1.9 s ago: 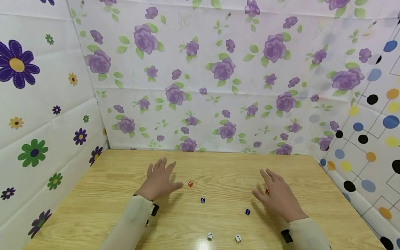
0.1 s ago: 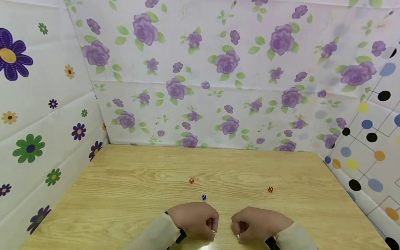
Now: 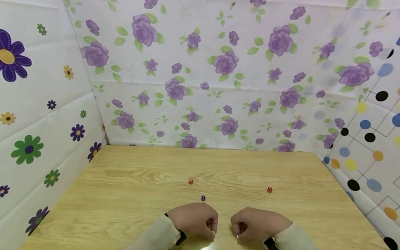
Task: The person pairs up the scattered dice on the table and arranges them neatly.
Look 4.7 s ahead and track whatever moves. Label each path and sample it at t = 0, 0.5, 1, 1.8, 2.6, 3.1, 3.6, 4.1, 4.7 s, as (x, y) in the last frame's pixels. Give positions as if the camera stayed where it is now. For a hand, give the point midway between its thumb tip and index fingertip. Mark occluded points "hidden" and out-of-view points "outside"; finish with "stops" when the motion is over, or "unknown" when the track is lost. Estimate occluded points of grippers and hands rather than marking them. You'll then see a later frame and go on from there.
white die: (213, 234) (213, 233) (214, 233) (215, 236) (215, 237) (217, 238) (219, 239) stops
white die: (238, 237) (238, 237) (235, 236) (229, 232) (228, 236) (227, 237) (224, 240) stops
right hand: (235, 235) (235, 234) (233, 234) (226, 230) (226, 233) (226, 233) (223, 236) stops

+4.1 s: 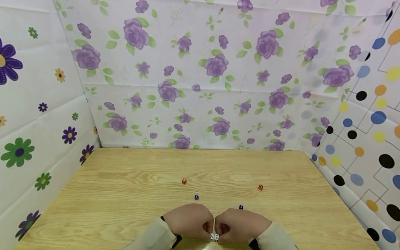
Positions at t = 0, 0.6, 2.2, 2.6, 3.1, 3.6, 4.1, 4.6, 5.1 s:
blue die: (196, 197) (196, 197) hidden hidden hidden hidden hidden (204, 202) (206, 200)
blue die: (241, 207) (241, 207) (240, 207) hidden hidden hidden hidden hidden (228, 199)
right hand: (217, 234) (217, 234) (236, 205) (238, 204) (239, 203) (238, 204) (236, 205) (233, 203) (223, 200)

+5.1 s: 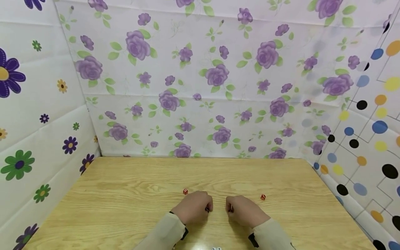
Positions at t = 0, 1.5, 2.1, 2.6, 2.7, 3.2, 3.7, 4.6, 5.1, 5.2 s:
blue die: (208, 210) (211, 214) (213, 215) stops
blue die: (231, 210) (227, 213) (222, 214) (220, 215) stops
left hand: (205, 209) (207, 213) (209, 215) (210, 215) (210, 215) (210, 215) (211, 215) (210, 213) (204, 197) (197, 192)
right hand: (225, 210) (224, 211) (220, 212) (218, 213) (218, 213) (217, 214) (217, 215) (219, 215) (236, 200) (246, 196)

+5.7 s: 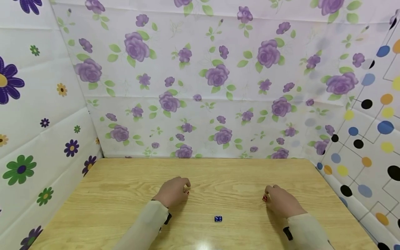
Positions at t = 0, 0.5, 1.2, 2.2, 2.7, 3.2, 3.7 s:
red die: (187, 191) hidden hidden hidden hidden (209, 198) (211, 199)
red die: (265, 198) hidden hidden hidden hidden (245, 200) (234, 200)
left hand: (187, 190) (185, 192) (186, 191) (194, 191) (197, 193) (207, 196) (209, 196)
right hand: (262, 197) (259, 197) (261, 198) (261, 198) (251, 198) (241, 201) (231, 200)

